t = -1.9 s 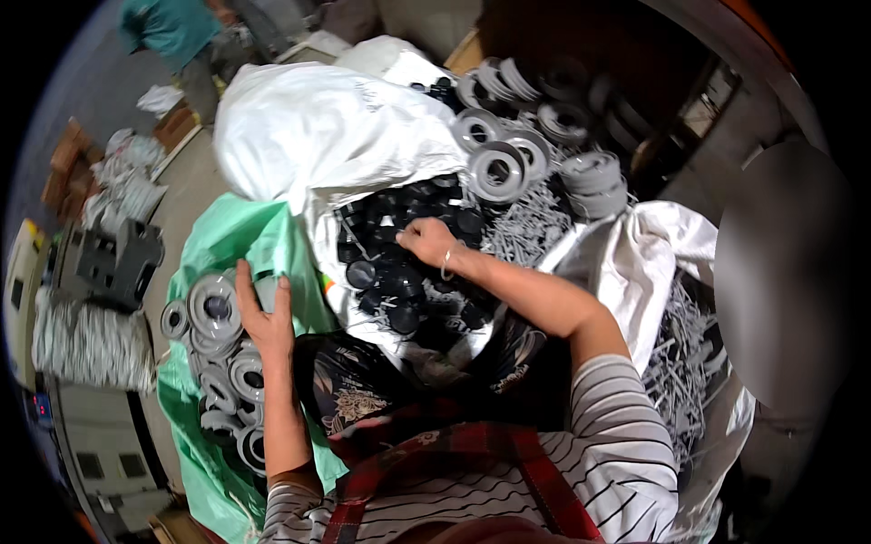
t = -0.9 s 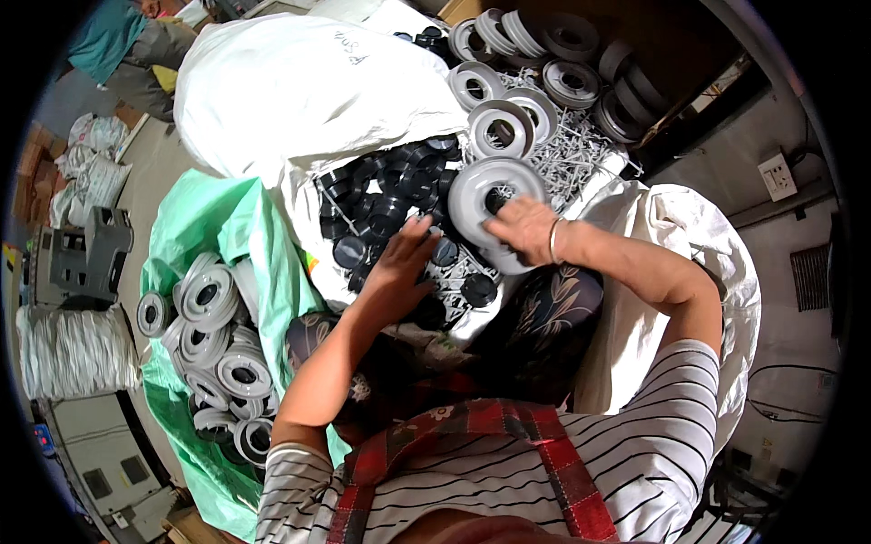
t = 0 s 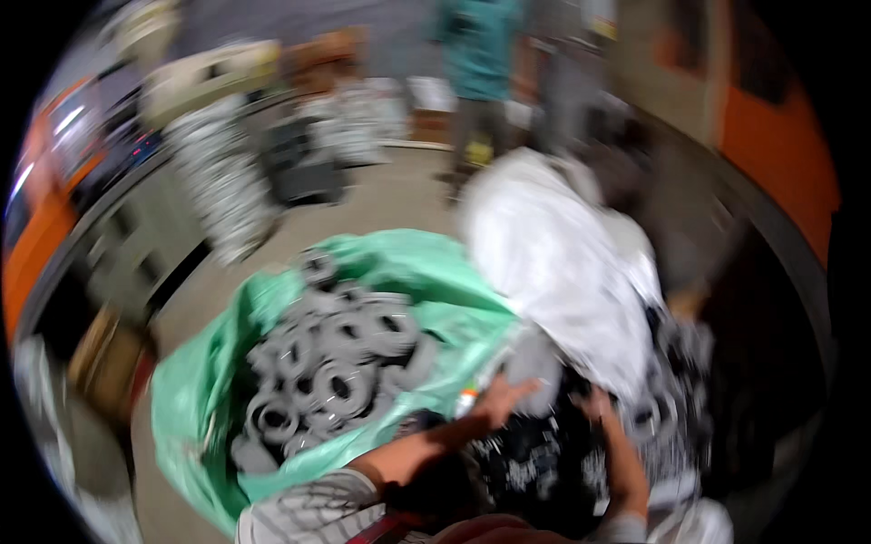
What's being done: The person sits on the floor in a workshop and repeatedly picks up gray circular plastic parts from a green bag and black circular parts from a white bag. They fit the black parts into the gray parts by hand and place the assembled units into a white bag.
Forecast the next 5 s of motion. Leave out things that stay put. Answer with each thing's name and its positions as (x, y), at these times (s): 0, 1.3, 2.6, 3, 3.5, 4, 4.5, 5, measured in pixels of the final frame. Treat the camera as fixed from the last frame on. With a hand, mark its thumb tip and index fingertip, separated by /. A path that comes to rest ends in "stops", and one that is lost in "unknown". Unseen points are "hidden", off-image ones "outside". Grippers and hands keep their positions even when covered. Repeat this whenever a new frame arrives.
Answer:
gray plastic wheel: (531, 369) (534, 421) (416, 315) (409, 326) stops
gray plastic wheel: (577, 505) (577, 505) (577, 505) (580, 503) (555, 453) (531, 433) (547, 437) (548, 438)
black plastic cap: hidden hidden hidden hidden hidden (552, 437) (528, 428) (530, 435)
left hand: (529, 389)/(526, 369) (525, 431)/(526, 427) (479, 390)/(459, 351) (502, 425)/(504, 404) (511, 421)/(525, 427) (508, 423)/(506, 412) (510, 424)/(518, 422) (512, 442)/(514, 430)
right hand: (572, 396)/(590, 373) (526, 454)/(546, 420) (541, 472)/(566, 468) (543, 482)/(549, 472) (583, 415)/(572, 407) (548, 444)/(560, 430) (554, 422)/(550, 412) (515, 454)/(541, 421)

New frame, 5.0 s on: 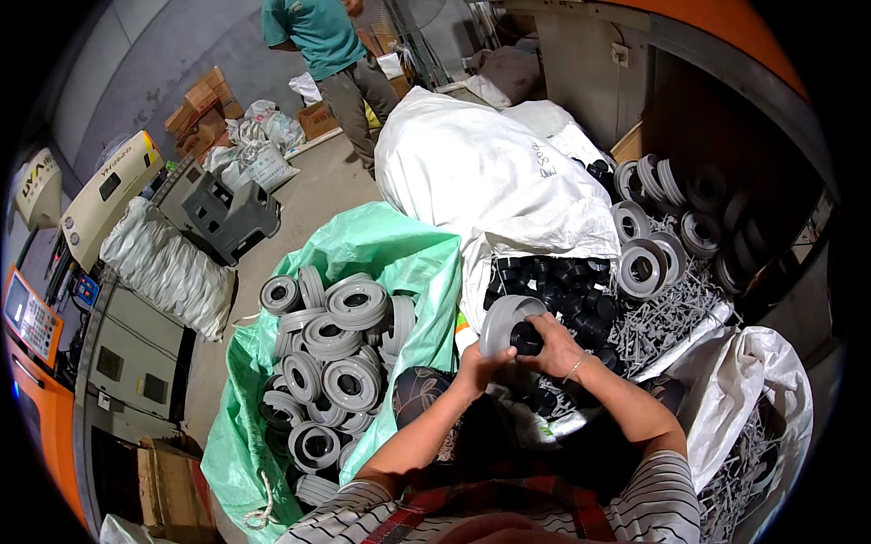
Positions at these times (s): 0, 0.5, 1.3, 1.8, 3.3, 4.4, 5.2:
gray plastic wheel: (509, 330) (517, 342) (611, 365) (631, 390) (619, 389) (360, 299) (356, 302)
gray plastic wheel: (640, 269) (640, 269) (640, 269) (640, 269) (640, 269) (640, 269) (618, 295)
black plastic cap: (525, 337) (527, 361) hidden hidden hidden (594, 357) hidden
left hand: (510, 352)/(509, 341) (504, 353)/(505, 345) (567, 387)/(589, 371) (576, 433)/(614, 409) (578, 441)/(610, 395) (399, 336)/(379, 304) (550, 328)/(547, 320)
right hand: (521, 362)/(529, 318) (525, 376)/(520, 340) (635, 359)/(609, 354) (651, 391)/(645, 379) (638, 394)/(625, 386) (578, 365)/(605, 342) (607, 334)/(615, 315)

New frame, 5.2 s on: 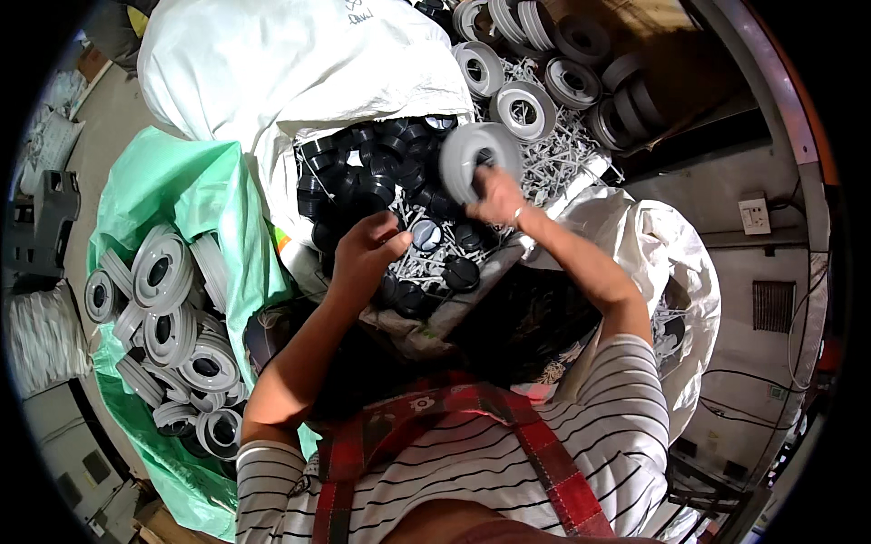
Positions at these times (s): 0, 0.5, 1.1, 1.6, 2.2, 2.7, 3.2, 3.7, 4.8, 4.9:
gray plastic wheel: (479, 163) (338, 219) (389, 303) (363, 404) (362, 462) (421, 427) (405, 430) (399, 440) outside outside
gray plastic wheel: hidden hidden (520, 225) (520, 225) (520, 225) (520, 225) (520, 225) (520, 225) (513, 207) (509, 192)
black plastic cap: hidden hidden (403, 249) (402, 289) (403, 336) (399, 339) (396, 342) (388, 342) hidden hidden
left hand: (399, 234)/(390, 217) (353, 227)/(351, 215) (373, 281)/(381, 246) (421, 341)/(408, 302) (353, 341)/(379, 333) (380, 371)/(379, 330) (382, 369)/(381, 339) (381, 382)/(378, 343) (353, 293)/(319, 239) (359, 268)/(332, 224)
right hand: (469, 208)/(475, 181) (436, 133)/(440, 122) (400, 280)/(399, 213) (414, 324)/(414, 266) (406, 355)/(394, 307) (417, 286)/(384, 293) (407, 356)/(382, 324) (386, 363)/(371, 329) (498, 237)/(493, 227) (477, 222)/(479, 204)

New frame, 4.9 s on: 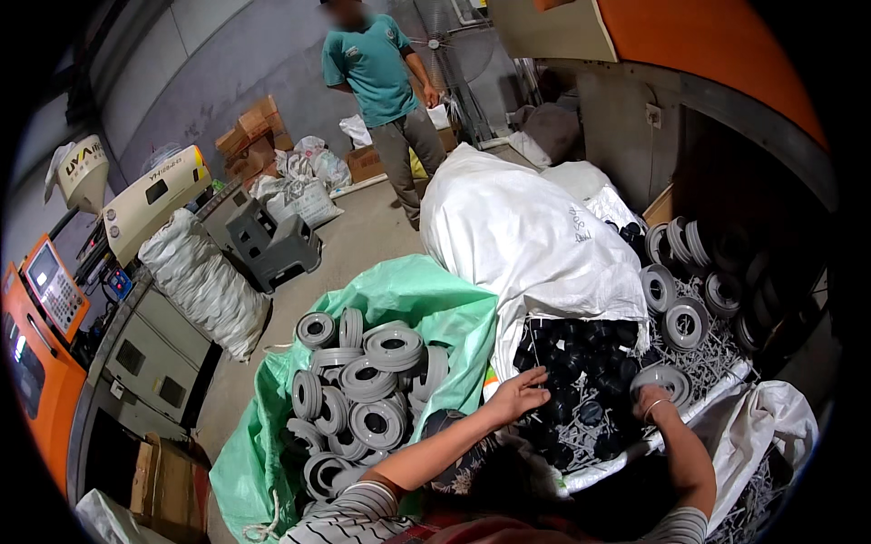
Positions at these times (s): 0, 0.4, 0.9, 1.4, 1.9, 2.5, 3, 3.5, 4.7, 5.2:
gray plastic wheel: (661, 390) (574, 394) (558, 383) (553, 383) (549, 382) (557, 384) stops
black plastic cap: hidden hidden hidden hidden (585, 375) (567, 389) stops
left hand: (544, 396)/(537, 370) (545, 376)/(562, 380) (542, 375)/(546, 374) (549, 377)/(550, 378) (549, 379)/(550, 379) (553, 389)/(558, 384) (556, 395)/(558, 388) (557, 396)/(559, 390) stops
right hand: (632, 411)/(638, 400) (609, 359)/(593, 370) (606, 391)/(624, 359) (610, 404)/(618, 394) (581, 390)/(596, 379) (563, 407)/(574, 373) stops

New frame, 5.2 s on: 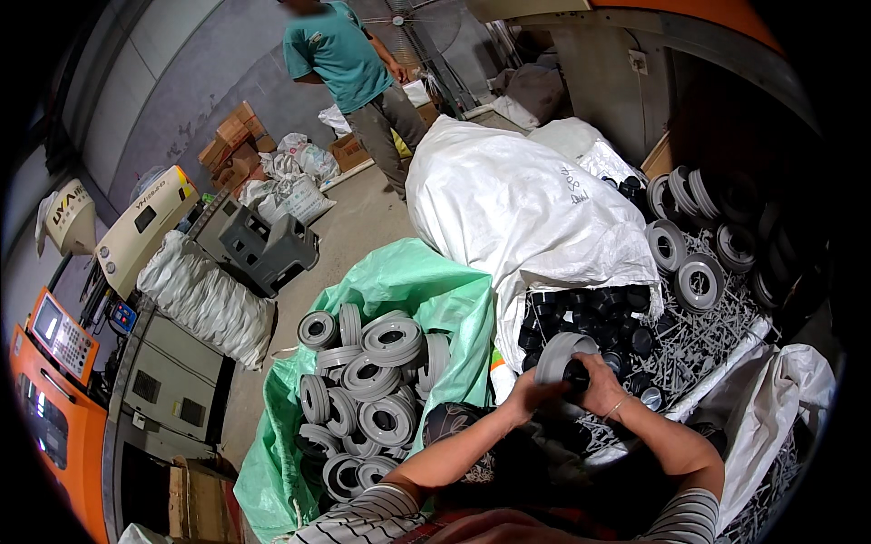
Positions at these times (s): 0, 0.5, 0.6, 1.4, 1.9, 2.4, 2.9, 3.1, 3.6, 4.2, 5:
gray plastic wheel: (565, 366) (574, 348) (563, 343) (576, 355) (573, 355) (572, 356) (573, 357) (572, 356) (566, 356) (555, 338) (556, 332)
left hand: (565, 386)/(566, 373) (571, 400)/(559, 354) (565, 396)/(553, 352) (570, 401)/(574, 370) (568, 401)/(567, 364) (570, 403)/(565, 369) (573, 404)/(568, 369) (572, 404)/(568, 368) (567, 400)/(561, 361) (304, 359)/(281, 325) (561, 383)/(556, 348)
right hand: (568, 395)/(577, 355) (584, 341)/(567, 346) (575, 338)/(562, 346) (588, 345)/(573, 352) (589, 347)/(574, 351) (587, 351)/(574, 360) (586, 352)/(577, 362) (585, 352)/(577, 364) (575, 364)/(575, 366) (561, 342)/(560, 336) (560, 353)/(568, 326)

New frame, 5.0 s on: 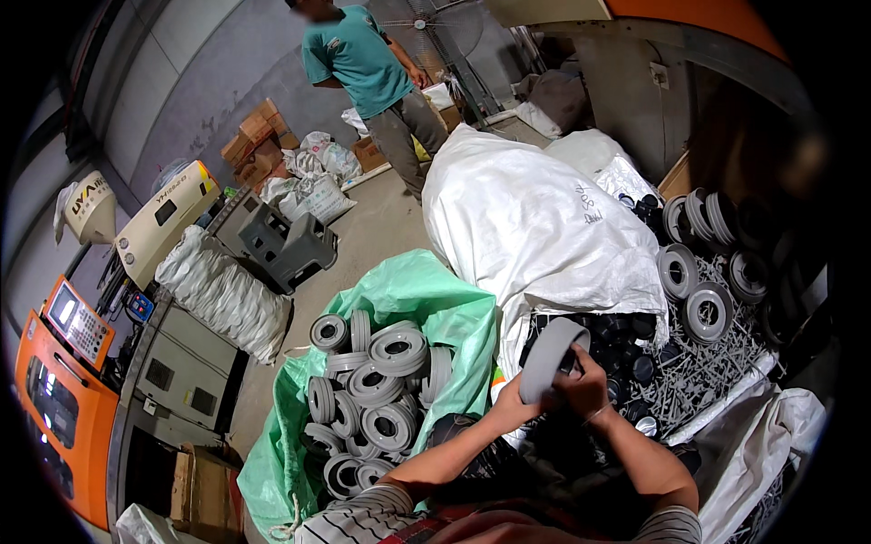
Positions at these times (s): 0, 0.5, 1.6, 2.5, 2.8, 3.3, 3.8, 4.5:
gray plastic wheel: (553, 359) (551, 374) (385, 383) hidden hidden hidden hidden hidden
gray plastic wheel: hidden hidden hidden (775, 284) (744, 286) (584, 384) (532, 373) (533, 372)
left hand: (552, 410)/(552, 374) (532, 430)/(529, 381) (405, 389)/(381, 364) (567, 387)/(563, 358) (574, 395)/(572, 363) (544, 378)/(567, 368) (524, 371)/(532, 372) (538, 377)/(539, 372)
right hand: (555, 380)/(566, 354) (564, 371)/(556, 369) (777, 165)/(784, 145) (765, 296)/(767, 289) (721, 335)/(732, 301) (622, 361)/(619, 365) (577, 377)/(592, 349) (579, 385)/(595, 355)

